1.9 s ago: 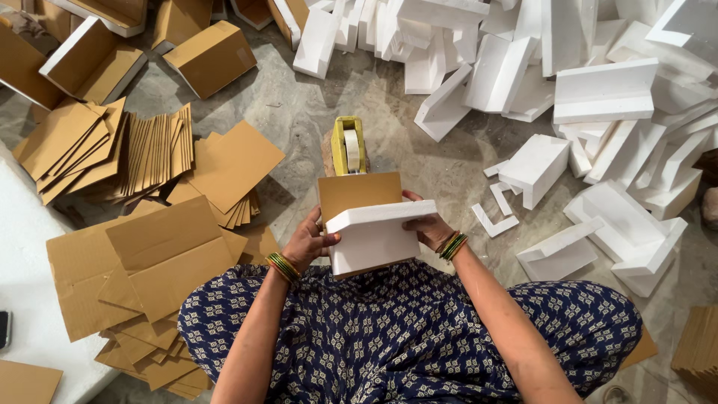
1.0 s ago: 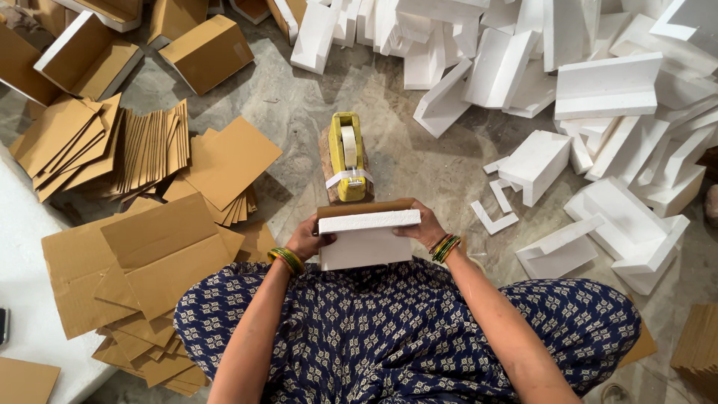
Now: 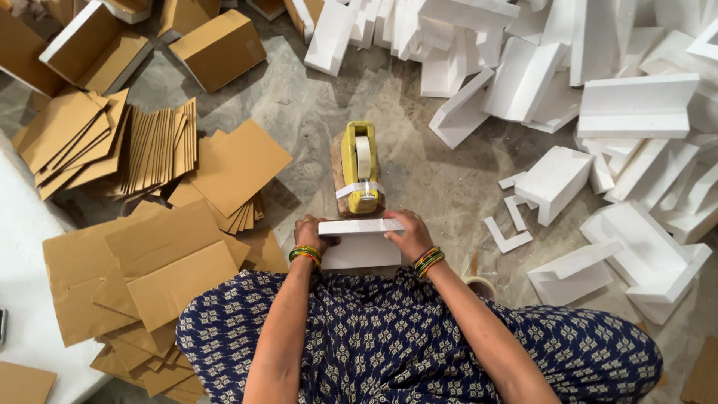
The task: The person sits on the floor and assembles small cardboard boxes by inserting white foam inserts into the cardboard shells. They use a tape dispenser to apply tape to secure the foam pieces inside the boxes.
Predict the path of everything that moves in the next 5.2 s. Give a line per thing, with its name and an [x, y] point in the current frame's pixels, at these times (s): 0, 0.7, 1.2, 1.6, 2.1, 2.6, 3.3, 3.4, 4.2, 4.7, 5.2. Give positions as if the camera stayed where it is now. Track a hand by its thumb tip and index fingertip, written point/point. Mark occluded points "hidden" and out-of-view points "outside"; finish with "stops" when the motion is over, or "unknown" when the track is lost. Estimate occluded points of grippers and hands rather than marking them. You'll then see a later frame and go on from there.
white L-shaped foam piece: [361, 241] [356, 236] [371, 234] [365, 221] [367, 220] [367, 217] [352, 224] [353, 223] [355, 229] [353, 232] [339, 229]
small brown cardboard sheet: [241, 165] [235, 157] [322, 214] [368, 249] [370, 249] [368, 247] [376, 248] [376, 249] [363, 249] [361, 251] [355, 250]
left hand: [338, 241]/[332, 226] [267, 191]/[259, 166] [307, 209]/[292, 186] [356, 250]/[353, 227] [356, 235]/[359, 223] [366, 243]/[362, 216] [370, 230]/[375, 215] [373, 230]/[378, 214] [308, 197]/[327, 218] [316, 203]/[321, 216] [370, 234]/[361, 214]
right hand: [386, 235]/[386, 215] [384, 229]/[381, 213] [384, 225]/[380, 210] [387, 226]/[381, 213] [388, 226]/[381, 214] [393, 221]/[377, 209] [388, 232]/[385, 216] [389, 229]/[383, 215] [368, 241]/[378, 216] [376, 225]/[375, 219] [365, 230]/[369, 218]

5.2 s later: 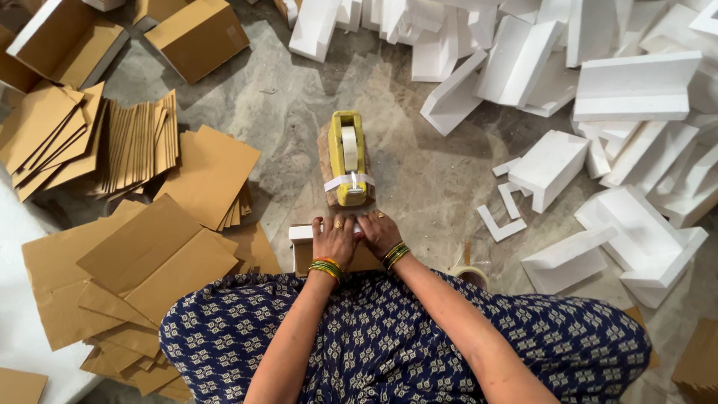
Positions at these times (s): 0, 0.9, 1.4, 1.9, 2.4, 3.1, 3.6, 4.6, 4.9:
white L-shaped foam piece: [328, 233] [333, 234] [335, 235] [333, 237] [333, 240] [331, 235] [332, 238] [377, 225] [378, 225]
small brown cardboard sheet: [342, 257] [342, 260] [344, 260] [344, 263] [341, 266] [336, 259] [340, 263] [374, 249] [373, 250]
left hand: [359, 237]/[349, 217] [363, 240]/[355, 215] [360, 239]/[356, 223] [356, 242]/[352, 224] [360, 252]/[348, 228] [367, 248]/[347, 230] [364, 247]/[346, 231] [350, 244]/[330, 207] [338, 239]/[340, 217]
right hand: [354, 232]/[358, 220] [361, 241]/[368, 215] [354, 173]/[359, 173] [365, 263]/[365, 254] [363, 255]/[370, 252] [359, 223]/[369, 222] [370, 250]/[362, 228] [400, 233]/[406, 210] [402, 233]/[404, 214]

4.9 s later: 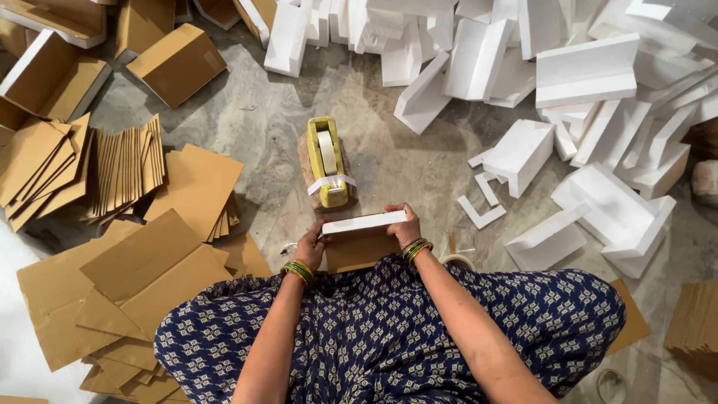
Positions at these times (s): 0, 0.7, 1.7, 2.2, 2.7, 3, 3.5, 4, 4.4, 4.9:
white L-shaped foam piece: [365, 223] [358, 224] [368, 222] [372, 229] [369, 228] [370, 226] [372, 242] [377, 255] [379, 264] [362, 212]
large creased cardboard sheet: [363, 217] hidden hidden hidden [367, 220] [369, 225] [371, 233] [374, 242] [377, 246] hidden
small brown cardboard sheet: [361, 248] [356, 250] [374, 246] [378, 251] [379, 248] [370, 249] [364, 265] [366, 271] [364, 261] [362, 244]
left hand: [327, 240]/[327, 219] [328, 238]/[324, 218] [331, 240]/[326, 220] [332, 245]/[329, 221] [336, 242]/[332, 227] [339, 243]/[333, 230] [338, 250]/[337, 235] [337, 249]/[347, 236] [350, 247]/[348, 223] [346, 235]/[327, 209]
right hand: [388, 230]/[389, 211] [334, 181]/[340, 177] [340, 250]/[341, 243] [342, 256]/[347, 252] [347, 257]/[351, 249] [353, 217]/[356, 214] [343, 225]/[351, 226] [362, 235]/[370, 235] [366, 231]/[373, 220] [368, 222]/[374, 196]

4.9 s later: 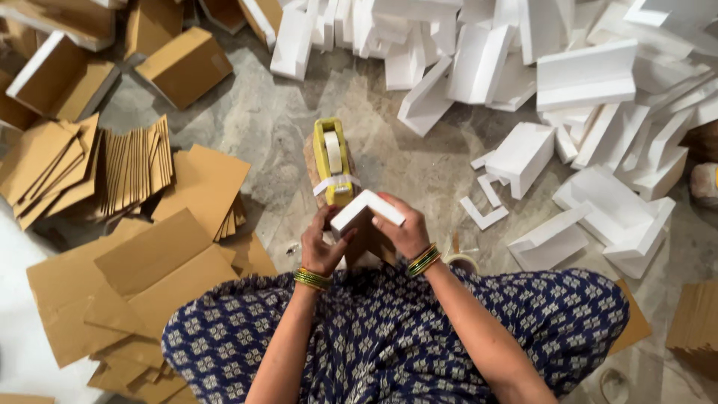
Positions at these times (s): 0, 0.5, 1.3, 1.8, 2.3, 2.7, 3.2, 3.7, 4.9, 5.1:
white L-shaped foam piece: [368, 210] [338, 240] [323, 237] [322, 239] [325, 241] [325, 239] [330, 250] [329, 244] [368, 228] [367, 230]
small brown cardboard sheet: [368, 241] [349, 260] [338, 264] [337, 267] [336, 269] [338, 266] [339, 271] [340, 266] [371, 252] [366, 254]
left hand: [353, 232]/[334, 207] [345, 236]/[350, 220] [345, 236]/[340, 223] [360, 244]/[336, 228] [358, 249]/[341, 233] [361, 250]/[343, 237] [360, 248]/[348, 226] [356, 249]/[344, 231] [340, 240]/[342, 223] [340, 244]/[340, 225]
right hand: [374, 220]/[379, 194] [386, 225]/[381, 205] [362, 265]/[359, 257] [354, 254]/[361, 249] [359, 264]/[358, 258] [375, 228]/[372, 226] [350, 233]/[356, 230] [370, 239]/[363, 236] [352, 176]/[354, 177] [338, 178]/[343, 176]

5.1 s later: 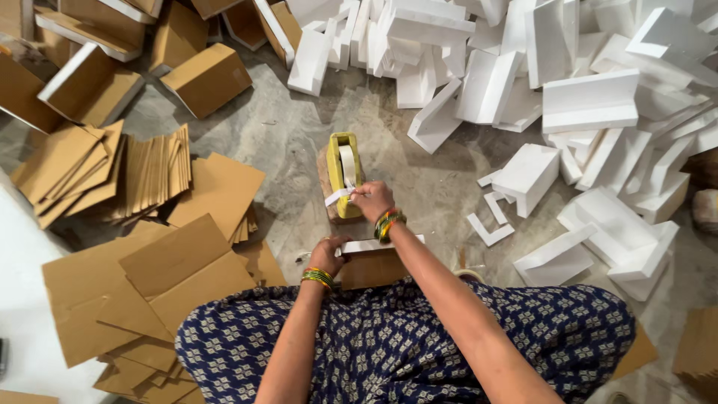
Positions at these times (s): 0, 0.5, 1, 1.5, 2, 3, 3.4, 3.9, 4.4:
white L-shaped foam piece: [376, 246] [382, 243] [383, 243] [385, 241] [385, 246] [399, 284] [412, 295] hidden hidden
large creased cardboard sheet: hidden hidden hidden hidden hidden [396, 269] [414, 273] hidden hidden
small brown cardboard sheet: [374, 269] [390, 263] [394, 263] [378, 266] [376, 273] hidden hidden hidden hidden
left hand: [348, 257]/[350, 239] [343, 254]/[349, 236] [351, 255]/[350, 236] [353, 256]/[350, 238] [358, 259]/[354, 242] [367, 271]/[379, 262] [375, 259]/[387, 243] [251, 115]/[191, 68] [251, 215]/[230, 194]
right hand: [351, 193]/[355, 192] [350, 265]/[350, 262] [357, 265]/[360, 258] [357, 222]/[359, 220] [350, 231]/[355, 230] [372, 246]/[374, 243] [428, 224]/[421, 222] [503, 208]/[515, 186] [513, 201]/[518, 188]

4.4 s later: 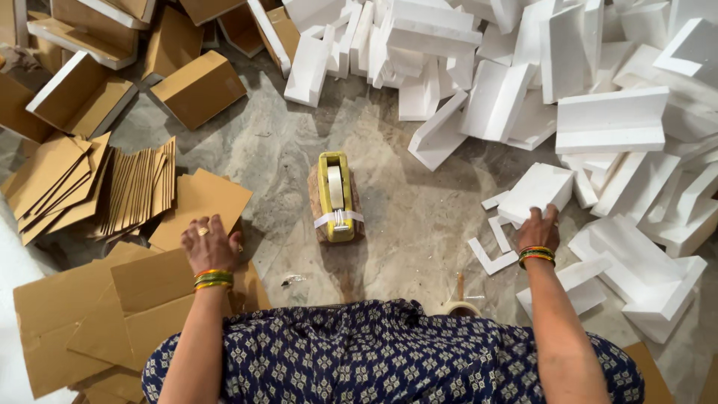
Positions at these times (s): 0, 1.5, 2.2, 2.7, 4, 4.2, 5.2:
white L-shaped foam piece: [537, 194] [345, 289] [347, 312] [347, 260] [325, 272] [337, 269] [381, 261]
small brown cardboard sheet: [205, 209] [312, 297] [340, 283] [345, 284] [332, 292] [343, 288] [393, 282]
large creased cardboard sheet: hidden [126, 316] [126, 316] [126, 316] [134, 317] [151, 321] [320, 281]
left hand: [236, 238]/[214, 217] [293, 302]/[301, 284] [317, 286]/[309, 264] [316, 261]/[317, 251] [151, 319]/[98, 311] [133, 319]/[119, 317] [287, 275]/[290, 254]
right hand: [520, 222]/[525, 208] [368, 268]/[366, 249] [367, 277]/[378, 267] [379, 268]/[397, 258] [356, 276]/[356, 254] [369, 275]/[375, 255] [413, 275]/[420, 253]

